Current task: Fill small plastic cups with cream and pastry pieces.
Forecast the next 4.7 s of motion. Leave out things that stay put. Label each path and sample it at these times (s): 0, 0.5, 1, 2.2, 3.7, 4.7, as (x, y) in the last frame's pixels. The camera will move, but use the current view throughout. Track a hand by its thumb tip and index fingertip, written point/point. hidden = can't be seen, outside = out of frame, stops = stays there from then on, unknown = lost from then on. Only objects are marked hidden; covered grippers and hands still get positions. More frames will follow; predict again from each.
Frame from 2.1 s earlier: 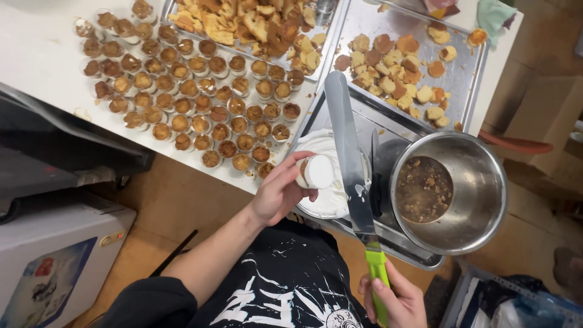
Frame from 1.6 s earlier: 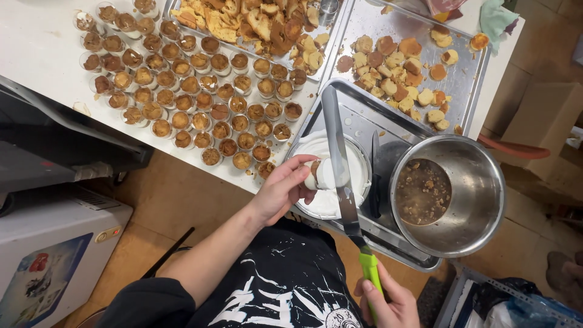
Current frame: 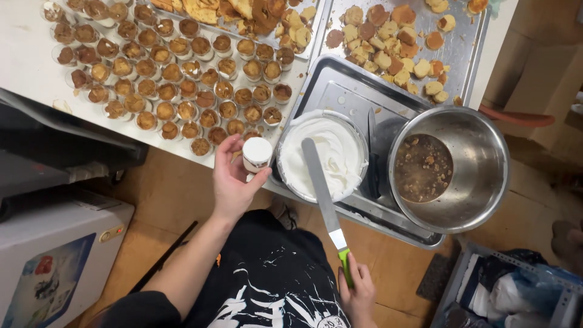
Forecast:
small plastic cup with smooth cream top: (257, 154) (258, 188) (293, 221) (284, 186) (263, 180) (277, 195)
green-handled offset spatula: (329, 214) (336, 269) (341, 282) (312, 257) (327, 219) (370, 236)
left hand: (268, 171)/(239, 135) (270, 205)/(244, 167) (291, 242)/(297, 205) (297, 211)/(300, 181) (282, 193)/(275, 175) (298, 217)/(286, 175)
right hand: (340, 270)/(349, 252) (352, 305)/(359, 293) (365, 306)/(365, 270) (362, 288)/(367, 256) (337, 262)/(346, 245) (373, 276)/(385, 259)

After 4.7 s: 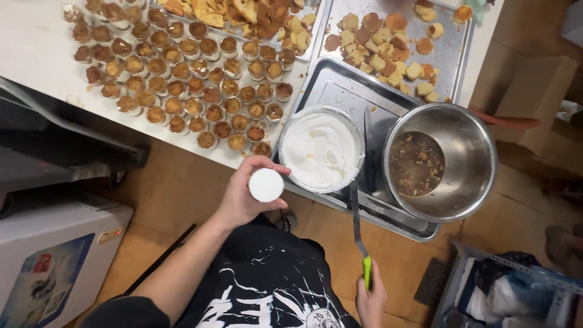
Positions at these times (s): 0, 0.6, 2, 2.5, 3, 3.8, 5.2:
small plastic cup with smooth cream top: (266, 185) (268, 206) (248, 211) (245, 209) (249, 208) (251, 208) (253, 213)
green-handled offset spatula: (357, 228) (349, 195) stops
left hand: (287, 207)/(275, 165) (288, 217)/(275, 188) (258, 213)/(250, 200) (255, 213)/(248, 199) (259, 211)/(251, 199) (261, 211)/(253, 199) (263, 215)/(253, 204)
right hand: (362, 277)/(373, 260) (359, 249)/(370, 231) (365, 168)/(371, 170) (370, 167)/(375, 165) (369, 159)/(373, 155) (391, 116)/(389, 111) (355, 162)/(357, 159)

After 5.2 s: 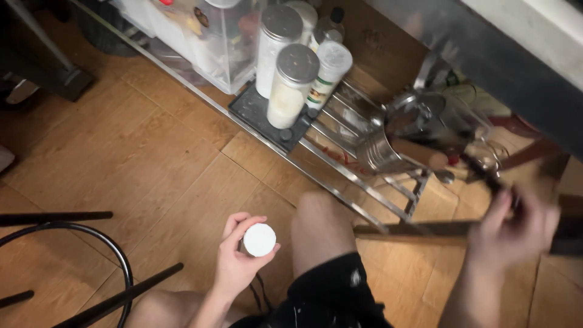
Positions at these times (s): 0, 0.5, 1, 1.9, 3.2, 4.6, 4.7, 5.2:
small plastic cup with smooth cream top: (259, 240) (229, 274) hidden hidden hidden hidden hidden hidden
black-handled kitchen knife: (483, 173) (403, 211) hidden hidden hidden hidden hidden hidden
left hand: (277, 248)/(265, 221) (262, 283)/(231, 240) unknown
right hand: (502, 195)/(510, 190) (564, 159)/(556, 159) unknown

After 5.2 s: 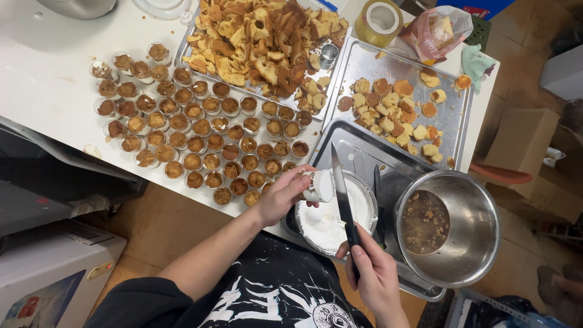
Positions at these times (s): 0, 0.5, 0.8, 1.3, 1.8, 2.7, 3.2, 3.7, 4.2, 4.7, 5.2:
small plastic cup with smooth cream top: (318, 186) (316, 184) (314, 188) (312, 192) (313, 197) (268, 187) (83, 148) (90, 109) stops
black-handled kitchen knife: (346, 211) (333, 224) (361, 226) (352, 222) (336, 223) (350, 219) (320, 185) (310, 193) (320, 204) (381, 248) (390, 284)
small plastic cup with brown pastry: (116, 128) (116, 128) (116, 128) (116, 128) (116, 128) (116, 128) (116, 128) (116, 128) (72, 128) (159, 183) (343, 272)
left hand: (305, 177)/(320, 177) (307, 177)/(320, 178) (302, 177)/(319, 184) (304, 168)/(319, 195) (310, 172)/(310, 202) (277, 203)/(275, 173) (109, 150)/(85, 140) (124, 137)/(93, 121) (153, 150)/(132, 136) (198, 185)/(176, 173) (312, 255)/(301, 233)
right hand: (356, 249)/(352, 221) (347, 264)/(339, 236) (371, 258)/(357, 234) (367, 259)/(358, 232) (357, 267)/(347, 239) (365, 242)/(345, 226) (334, 205)/(321, 196) (315, 223)/(309, 204) (328, 229)/(317, 212) (378, 278)/(387, 259) (396, 314)/(401, 296)

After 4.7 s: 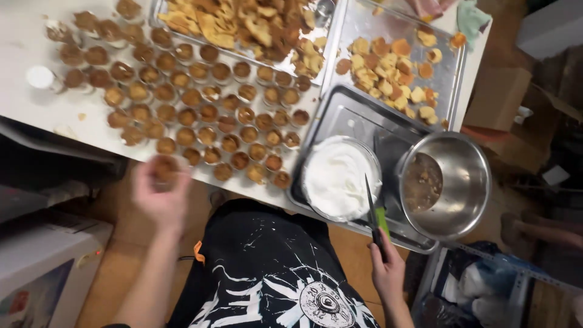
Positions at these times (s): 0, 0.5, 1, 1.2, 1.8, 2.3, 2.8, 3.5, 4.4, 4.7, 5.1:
black-handled kitchen knife: (373, 219) (382, 251) (385, 229) (372, 241) (366, 219) (391, 216) (389, 226) (392, 238) (355, 218) (366, 224) (395, 229)
small plastic cup with brown pastry: (164, 171) (331, 235) (343, 237) (340, 235) (333, 235) (369, 220) (397, 213) (401, 220) (355, 214) (346, 214) (380, 221)
left hand: (187, 169)/(161, 157) (311, 231)/(300, 211) (325, 235)/(320, 213) (324, 235)/(318, 212) (317, 229)/(310, 206) (354, 218)/(345, 190) (376, 212)/(367, 181) (371, 218)/(372, 188) (327, 207)/(320, 181) (323, 207)/(313, 182) (361, 220)/(354, 190)
right hand: (372, 247)/(379, 229) (388, 277)/(392, 260) (412, 248)/(404, 231) (401, 253)/(391, 240) (386, 228)/(374, 221) (406, 248)/(401, 229) (394, 256)/(403, 242) (408, 275)/(412, 256) (372, 229)/(365, 218) (388, 236)/(373, 227) (405, 255)/(404, 235)

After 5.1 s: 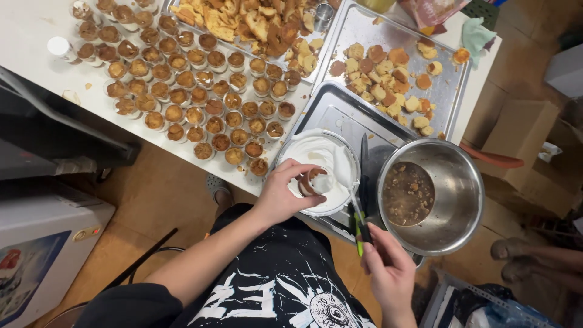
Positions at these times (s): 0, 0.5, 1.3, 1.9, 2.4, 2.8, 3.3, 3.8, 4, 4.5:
black-handled kitchen knife: (361, 219) (353, 216) (354, 230) (364, 226) (359, 229) (364, 223) (348, 234) (355, 217) (351, 225) (355, 230)
small plastic cup with brown pastry: (313, 182) (317, 179) (318, 182) (323, 195) (320, 190) (311, 178) (321, 184) (319, 189) stops
left hand: (322, 201)/(319, 169) (330, 198)/(324, 164) (324, 195)/(326, 164) (325, 219)/(332, 185) (315, 213)/(325, 182) (294, 164)/(319, 167) (299, 167)/(318, 172) (309, 168)/(330, 181) (310, 166)/(329, 187) (310, 169)/(331, 182)
right hand: (367, 246)/(370, 225) (360, 251)/(366, 233) (367, 269)/(372, 249) (375, 268)/(383, 249) (371, 270)/(377, 253) (376, 263)/(380, 240) (367, 262)/(358, 240) (367, 259)/(374, 239) (363, 263)/(370, 245) (376, 271)/(381, 252)

